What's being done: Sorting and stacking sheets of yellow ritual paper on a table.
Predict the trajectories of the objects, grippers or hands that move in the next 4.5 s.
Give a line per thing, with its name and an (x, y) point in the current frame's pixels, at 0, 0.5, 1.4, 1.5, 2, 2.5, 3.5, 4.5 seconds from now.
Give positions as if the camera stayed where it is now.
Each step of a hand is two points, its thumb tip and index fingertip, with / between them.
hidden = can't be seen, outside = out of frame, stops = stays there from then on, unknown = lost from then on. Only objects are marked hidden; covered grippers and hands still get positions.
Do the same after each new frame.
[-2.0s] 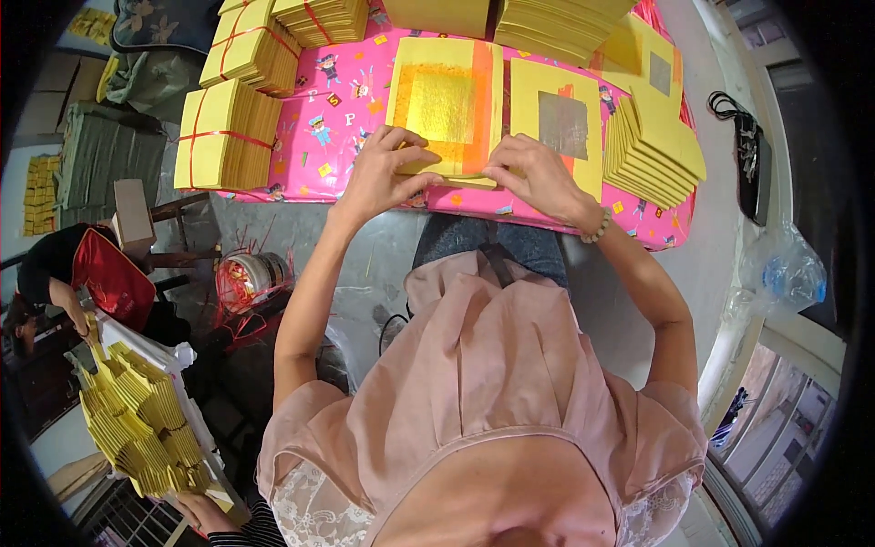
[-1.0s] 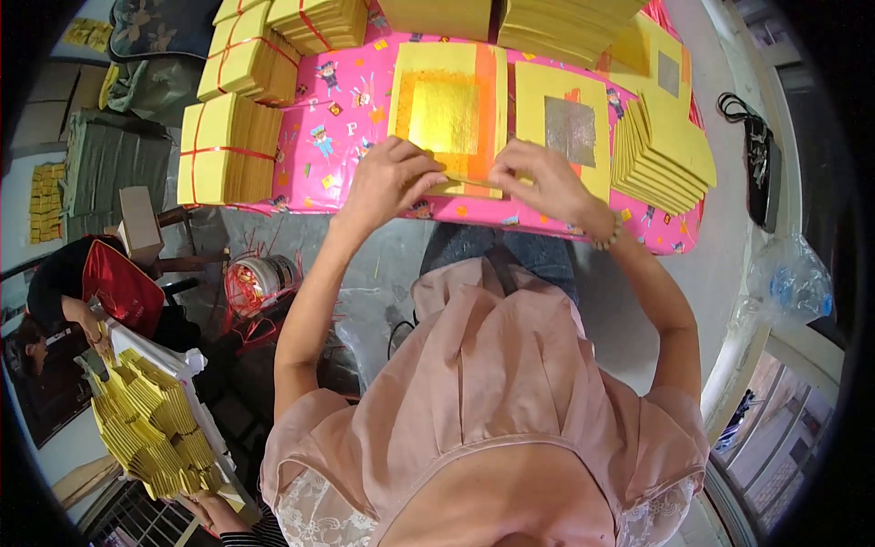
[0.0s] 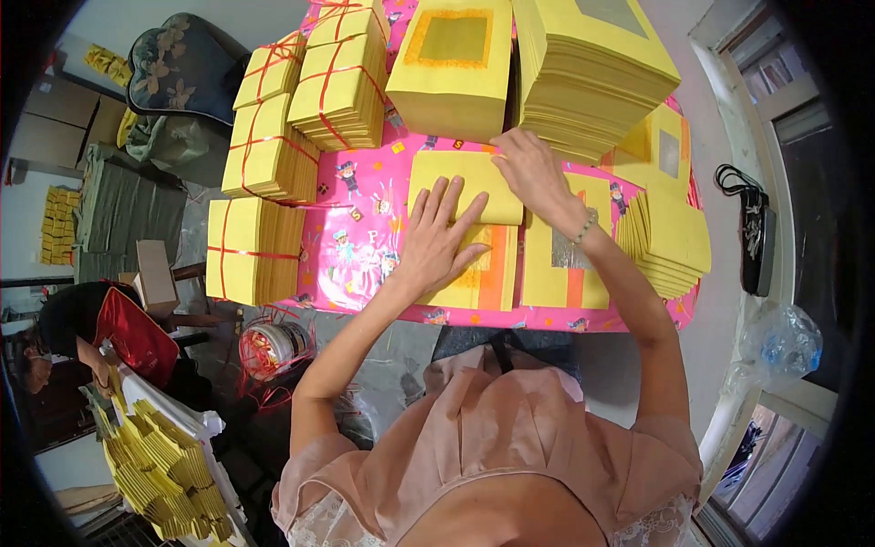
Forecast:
yellow paper sheets with gold foil: (466, 186) (465, 190) (466, 189) (466, 189) (463, 186) (473, 185) (464, 171) (356, 239)
left hand: (485, 246)/(484, 195) (484, 246)/(484, 197) (482, 245)/(481, 200) (482, 246)/(481, 199) (481, 244)/(478, 196) (476, 245)/(469, 193) (421, 177)/(397, 163) (349, 278)/(337, 267)
right hand: (495, 159)/(498, 146) (468, 162)/(466, 152) (505, 240)/(489, 206) (507, 237)/(490, 205) (493, 258)/(480, 218) (499, 267)/(489, 220) (493, 208)/(487, 189) (497, 307)/(497, 283)

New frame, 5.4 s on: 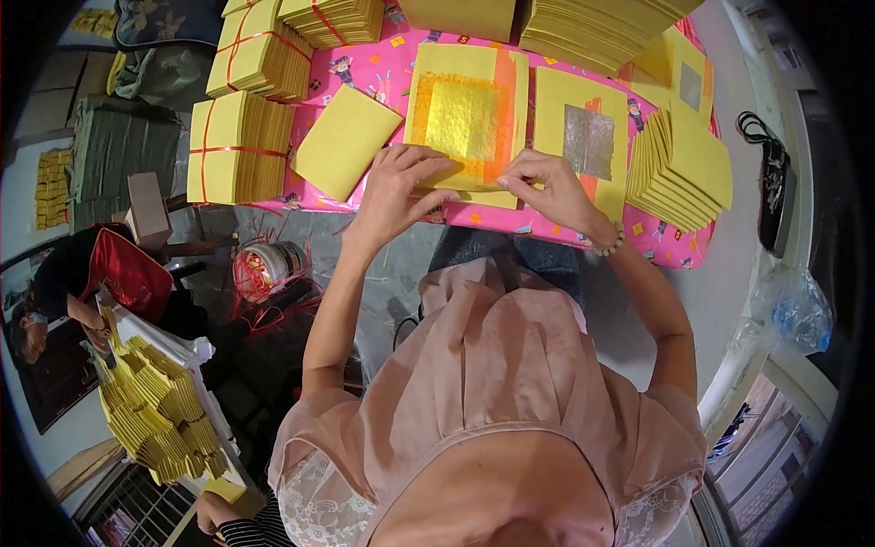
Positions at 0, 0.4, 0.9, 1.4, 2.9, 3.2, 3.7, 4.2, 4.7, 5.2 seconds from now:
yellow paper sheets with gold foil: (466, 119) (466, 108) (466, 74) (469, 73) (473, 74) (473, 70) (471, 75) (473, 73) (473, 76) (463, 73)
left hand: (451, 199)/(449, 164) (452, 191)/(441, 138) (491, 150)/(490, 93) (494, 137)/(488, 84) (485, 146)/(482, 101) unknown
right hand: (505, 183)/(506, 186) (508, 167)/(514, 170) (510, 45)/(518, 54) (489, 47)/(491, 43) (469, 75)/(470, 51) (486, 127)/(487, 90) (493, 155)/(493, 104) (486, 171)/(481, 111) (495, 144)/(487, 101) (494, 112)/(487, 86)

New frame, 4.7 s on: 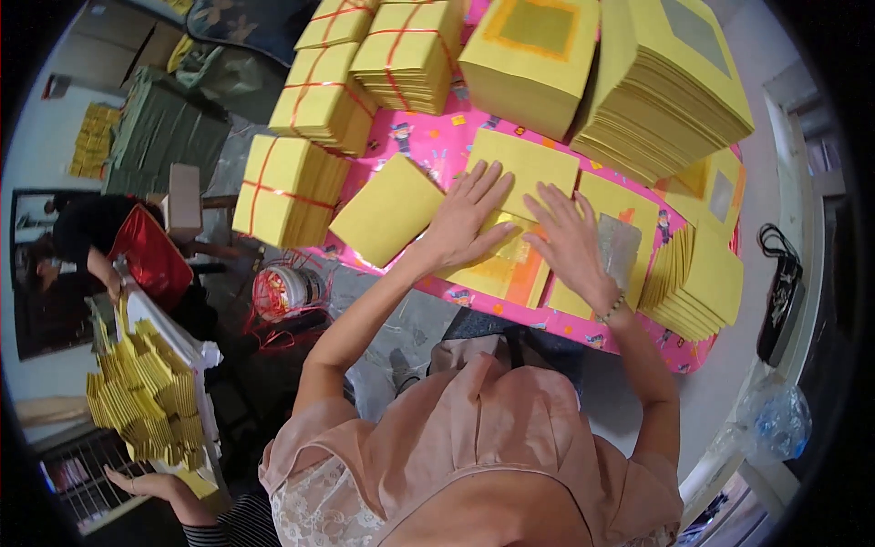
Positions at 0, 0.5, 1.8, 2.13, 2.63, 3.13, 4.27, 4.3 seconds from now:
yellow paper sheets with gold foil: (521, 174) (514, 166) (391, 202) (393, 208) (386, 210) stops
yellow paper sheets with gold foil: hidden (491, 254) (491, 254) (491, 254) (510, 245) (513, 235) (524, 170) (524, 169)
left hand: (509, 226)/(508, 175) (471, 161)/(455, 145) (373, 234)/(346, 222) (390, 235)/(366, 213) (487, 291)/(490, 272) (490, 276)/(486, 264) (527, 240)/(534, 192) (527, 240)/(533, 192)
right hand: (529, 239)/(529, 197) (534, 211)/(532, 185) (523, 298)/(528, 269) (525, 300)/(529, 282) (526, 283)/(530, 284) (528, 285)/(532, 274) (522, 152)/(524, 141) (521, 152)/(523, 141)

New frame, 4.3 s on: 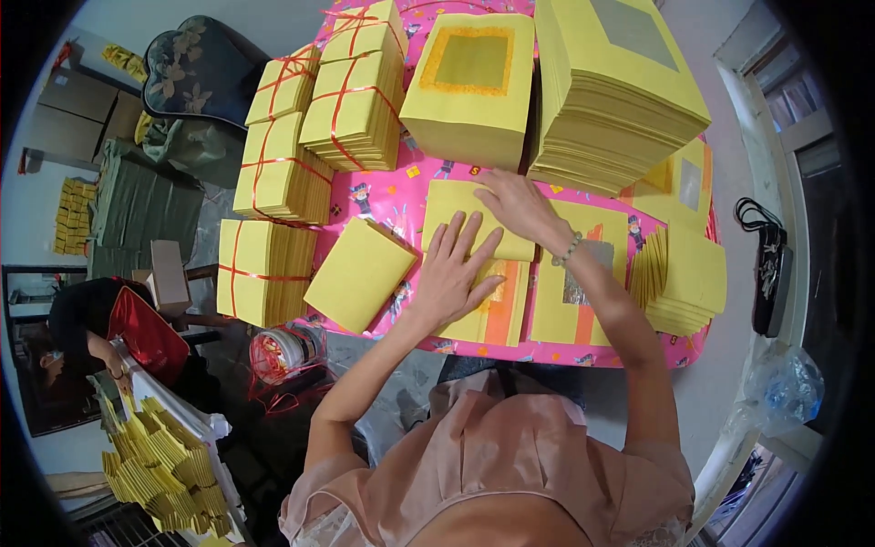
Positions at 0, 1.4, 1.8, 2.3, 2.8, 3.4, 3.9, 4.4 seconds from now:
yellow paper sheets with gold foil: (479, 220) (481, 216) (479, 218) (479, 220) (479, 215) (353, 266) (362, 262) (361, 267)
left hand: (500, 278)/(498, 231) (499, 282)/(496, 234) (493, 290)/(485, 233) (475, 276)/(468, 225) (445, 220)/(423, 198) (346, 296)/(328, 280) (358, 292)/(332, 285) (351, 298)/(295, 284)
right hand: (480, 192)/(481, 178) (503, 302)/(499, 250) (502, 305)/(495, 256) (505, 275)/(496, 247) (512, 253)/(508, 236) (520, 273)/(511, 254) (523, 277)/(514, 261) (506, 338)/(506, 312)

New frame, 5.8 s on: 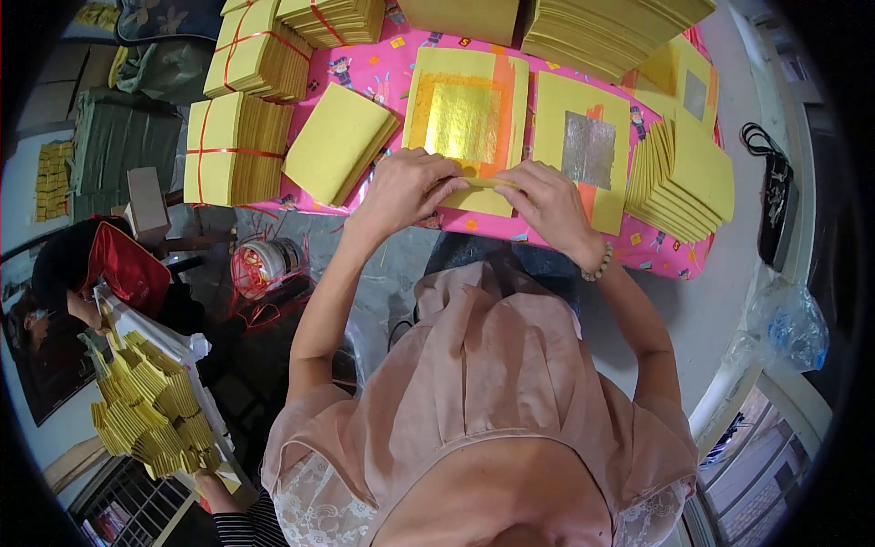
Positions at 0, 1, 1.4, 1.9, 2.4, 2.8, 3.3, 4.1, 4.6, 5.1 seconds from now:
yellow paper sheets with gold foil: (465, 120) (461, 127) (460, 123) (462, 98) (467, 69) (470, 65) (474, 55) (478, 55) (473, 60) (468, 69)
left hand: (461, 185)/(452, 176) (454, 213)/(456, 181) (457, 199)/(449, 182) (469, 177)/(481, 131) (493, 152)/(489, 95) (492, 152)/(490, 98) (488, 152)/(486, 105) (487, 154)/(487, 104) (486, 161)/(483, 101) (471, 155)/(464, 96)
right hand: (503, 192)/(503, 174) (498, 215)/(501, 174) (490, 210)/(496, 181) (512, 111)/(518, 106) (500, 59)/(506, 50) (466, 64)/(471, 52) (478, 91)/(478, 66) (497, 155)/(498, 108) (490, 178)/(490, 120) (491, 167)/(484, 121)

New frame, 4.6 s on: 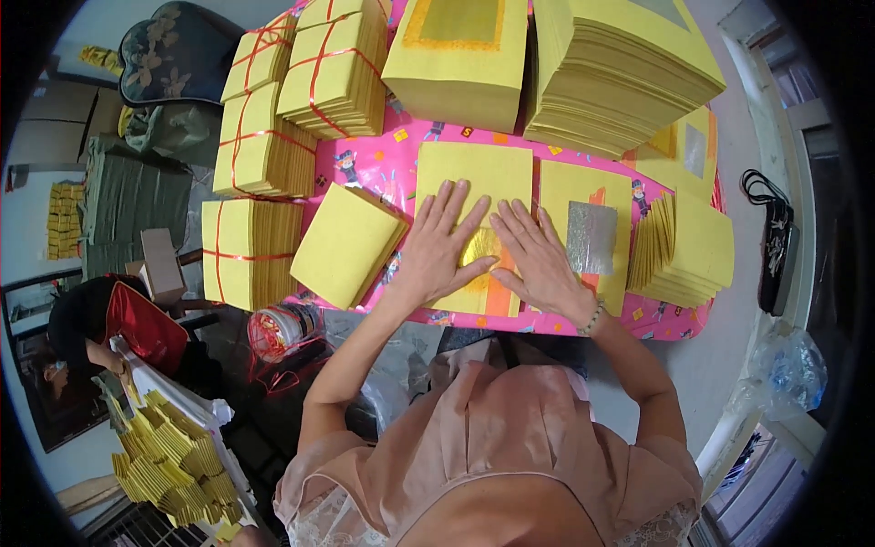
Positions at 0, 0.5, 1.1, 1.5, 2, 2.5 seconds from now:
yellow paper sheets with gold foil: (474, 183) (472, 183) (473, 172) (416, 178) (346, 230) (348, 232)
left hand: (491, 258)/(486, 199) (477, 253)/(467, 194) (428, 193)/(398, 166) (386, 215)/(358, 180) (336, 265)/(310, 253) (338, 265)/(305, 258)
right hand: (496, 273)/(493, 217) (497, 263)/(488, 218) (506, 215)/(504, 194) (504, 230)/(498, 205) (513, 247)/(502, 228) (516, 254)/(507, 235)

